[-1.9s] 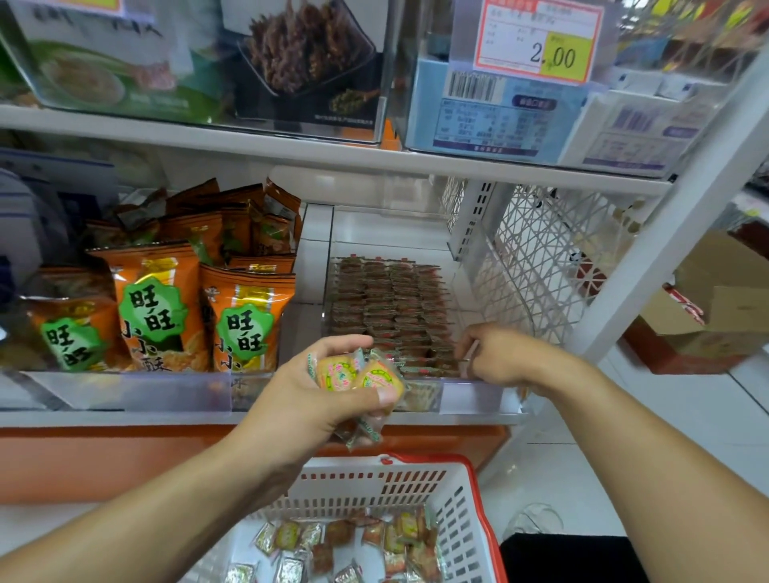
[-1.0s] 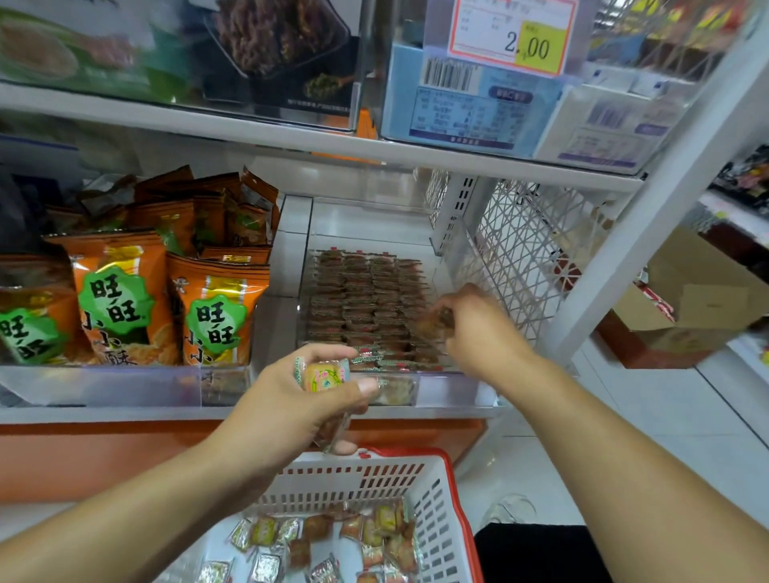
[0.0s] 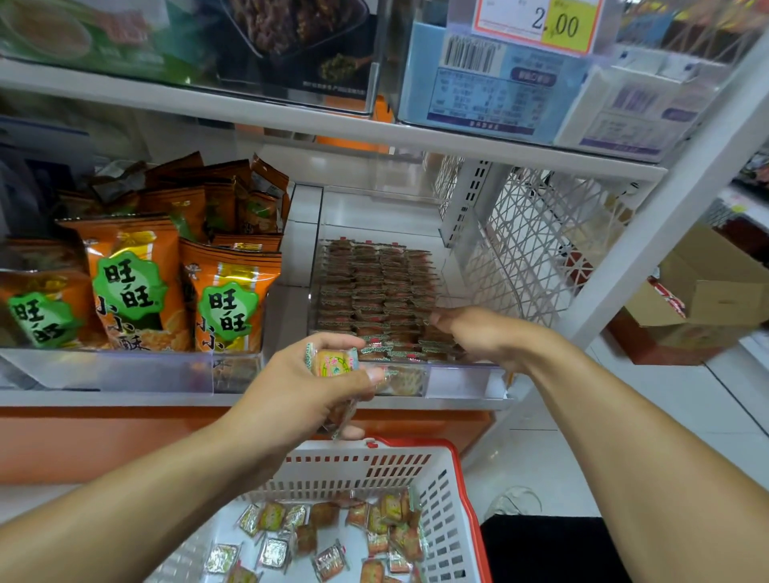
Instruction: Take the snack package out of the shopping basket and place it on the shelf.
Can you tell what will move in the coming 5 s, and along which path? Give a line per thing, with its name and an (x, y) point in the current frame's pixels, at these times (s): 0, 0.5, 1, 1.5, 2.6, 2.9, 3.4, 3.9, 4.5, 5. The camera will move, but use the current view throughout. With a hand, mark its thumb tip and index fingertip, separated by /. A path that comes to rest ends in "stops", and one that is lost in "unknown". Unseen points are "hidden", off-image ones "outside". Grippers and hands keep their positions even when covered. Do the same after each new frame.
bunch of wrapped biscuit packets: (335, 375) (334, 374) (334, 372) (331, 367) (360, 344) (371, 350) hidden hidden hidden hidden
left hand: (384, 380)/(372, 343) (381, 376)/(369, 345) (383, 369)/(374, 347) (310, 293)/(379, 325) (307, 303)/(336, 306) (348, 316)/(375, 336) (402, 380)/(397, 299) (399, 404)/(395, 334) (332, 527)/(333, 495) outside
right hand: (433, 316)/(429, 312) (434, 323)/(450, 316) (434, 332)/(439, 323) (325, 379)/(313, 322) (373, 363)/(361, 312) (364, 367)/(354, 308) (456, 262)/(452, 255) (443, 257)/(445, 252) (362, 469)/(378, 475) outside

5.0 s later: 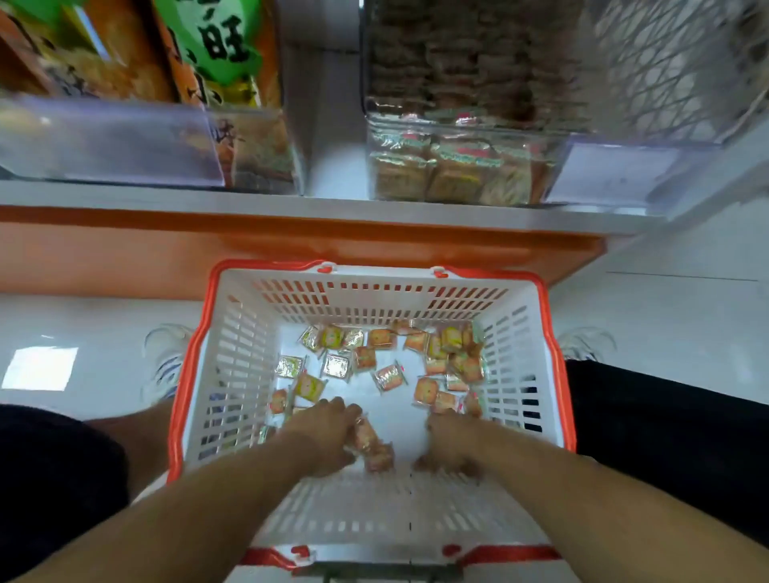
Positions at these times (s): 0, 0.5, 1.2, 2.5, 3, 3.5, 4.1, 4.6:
small stack of wrapped biscuit packets: hidden hidden hidden (392, 321) (435, 66) outside outside (460, 28)
bunch of wrapped biscuit packets: (369, 445) (377, 457) (381, 460) (367, 364) (374, 323) (412, 92) (405, 0) hidden
left hand: (354, 452)/(357, 412) (372, 456)/(365, 437) (382, 464)/(386, 455) (385, 319)/(404, 339) unknown
right hand: (425, 471)/(435, 441) (412, 460)/(421, 449) (418, 468)/(433, 458) (374, 308)/(366, 306) outside/(364, 50) outside outside outside

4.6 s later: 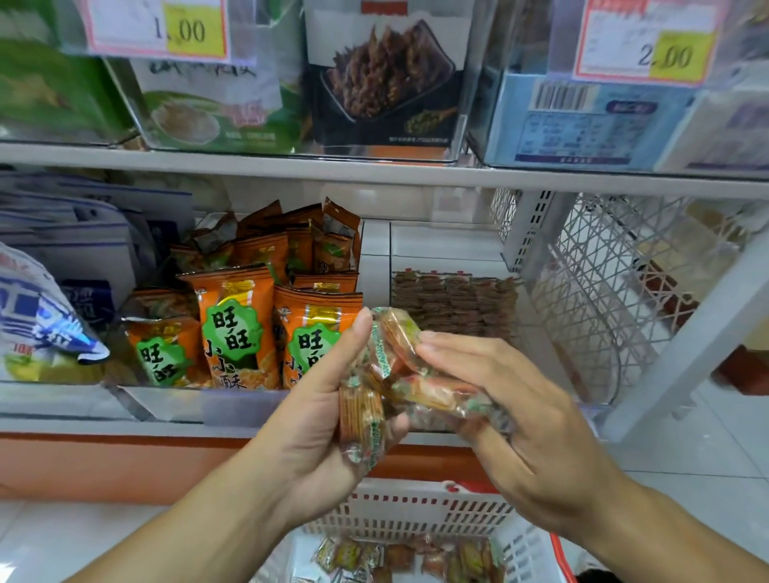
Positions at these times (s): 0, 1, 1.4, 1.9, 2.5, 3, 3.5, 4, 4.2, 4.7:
small stack of wrapped biscuit packets: (439, 393) (467, 411) (450, 403) (452, 370) (517, 315) hidden hidden hidden hidden hidden
bunch of wrapped biscuit packets: (370, 397) (407, 417) (385, 408) (387, 400) (452, 399) (457, 380) (452, 379) (453, 382) (452, 381) (434, 416)
left hand: (379, 321)/(429, 342) (452, 420)/(427, 358) (429, 395)/(398, 344) (423, 364)/(406, 339) (503, 368)/(471, 334) (503, 353)/(472, 330) (494, 350)/(465, 330) (491, 351)/(465, 333) (491, 346)/(461, 332) (436, 324)/(454, 348)
right hand: (446, 389)/(425, 340) (455, 358)/(419, 394) (456, 402)/(412, 389) (466, 367)/(429, 354) (505, 302)/(500, 295) (518, 297)/(524, 300) (511, 305)/(509, 283) (522, 295)/(517, 284) (523, 291)/(514, 284) (440, 405)/(427, 348)

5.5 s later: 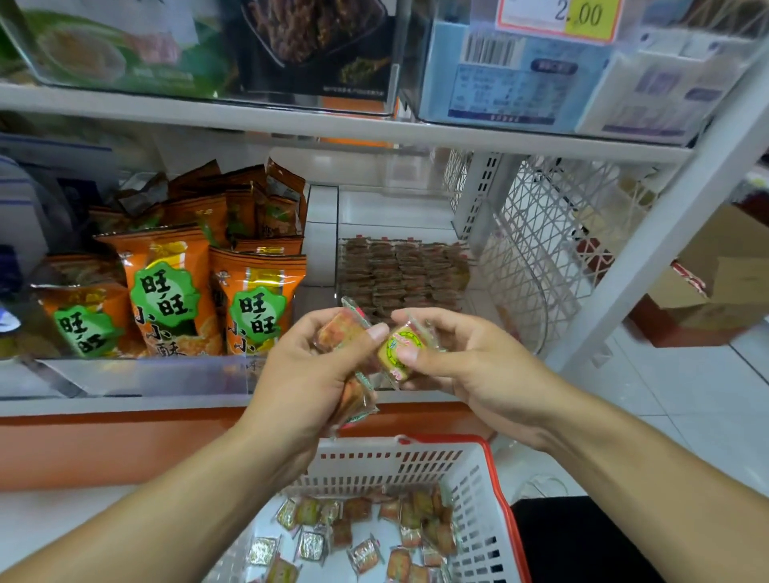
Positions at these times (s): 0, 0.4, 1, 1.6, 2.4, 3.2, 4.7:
bunch of wrapped biscuit packets: (346, 367) (352, 368) (355, 376) (353, 398) (348, 397) (368, 415) (373, 352)
small stack of wrapped biscuit packets: (406, 350) (415, 332) (404, 362) (409, 328) (408, 347) (421, 359) hidden
left hand: (384, 331)/(367, 322) (388, 333)/(376, 320) (361, 309)/(372, 318) (377, 322)/(395, 335) (382, 302)/(408, 337) (406, 325)/(419, 344) (371, 289)/(406, 320)
right hand: (400, 353)/(391, 321) (426, 316)/(404, 319) (410, 357)/(404, 349) (418, 331)/(383, 317) (426, 358)/(403, 316) (425, 381)/(402, 332) (467, 282)/(462, 258)

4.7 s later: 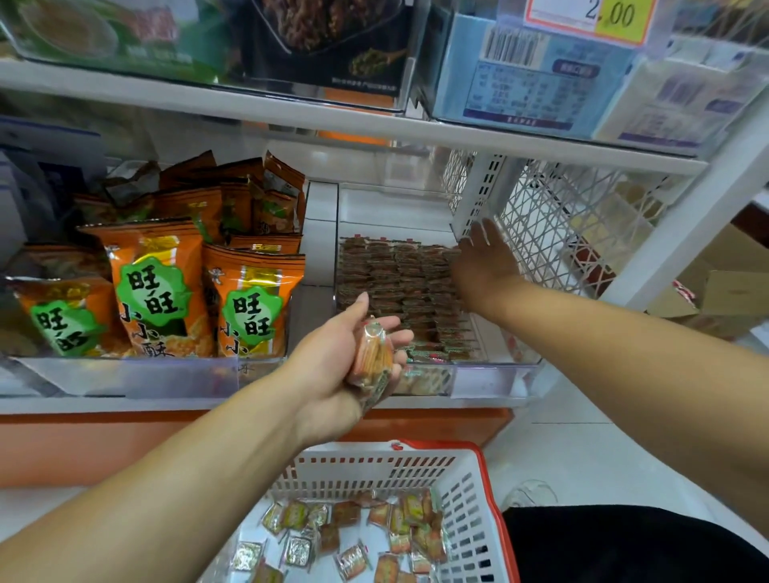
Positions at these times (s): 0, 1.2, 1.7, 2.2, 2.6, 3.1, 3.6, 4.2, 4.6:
bunch of wrapped biscuit packets: (371, 358) (374, 352) (377, 351) (389, 344) (397, 378) (404, 353) (469, 307) hidden hidden
left hand: (371, 292)/(406, 325) (352, 342)/(355, 303) (346, 341)/(363, 311) (351, 330)/(351, 322) (375, 331)/(402, 352) (411, 390)/(399, 354) (412, 390)/(408, 322) (416, 429)/(412, 330) (416, 428)/(414, 331)
right hand: (466, 287)/(462, 261) (406, 351)/(390, 319) (380, 380)/(393, 332) (401, 363)/(398, 321) (401, 399)/(385, 327) (401, 374)/(392, 343) (454, 322)/(453, 292) (462, 312)/(462, 275) (463, 315)/(468, 264)

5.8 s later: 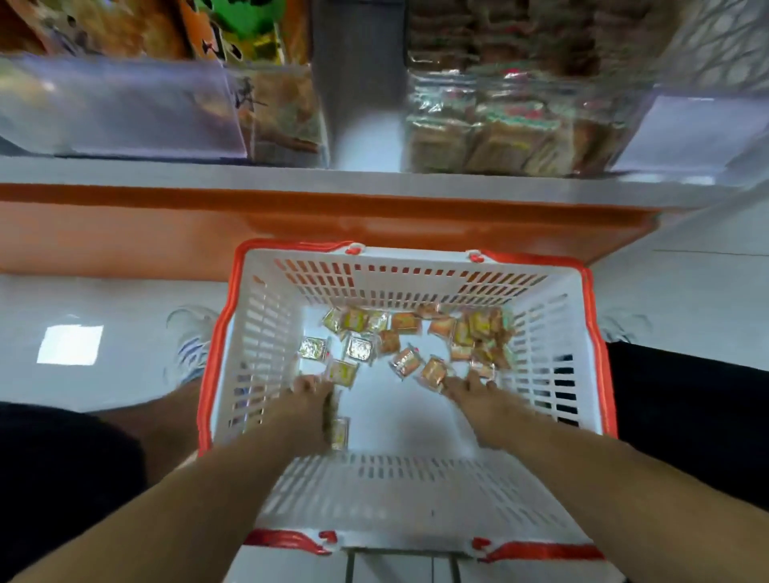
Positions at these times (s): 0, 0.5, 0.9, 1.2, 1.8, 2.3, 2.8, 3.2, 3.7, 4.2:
bunch of wrapped biscuit packets: (328, 409) (336, 410) (350, 406) (358, 321) (421, 99) (464, 84) (460, 97) (414, 139) (437, 186) (392, 128)
small stack of wrapped biscuit packets: hidden (398, 421) (394, 381) (418, 308) hidden outside outside outside (521, 11) (602, 6)
left hand: (332, 437)/(327, 387) (329, 434)/(348, 396) (341, 409)/(356, 391) (383, 301)/(405, 283) (454, 23)/outside outside (604, 44)/(545, 49) outside/(501, 99) outside/(570, 106) outside/(512, 62)
right hand: (488, 429)/(451, 378) (404, 435)/(399, 425) (389, 408)/(374, 385) (398, 304)/(381, 271) unknown

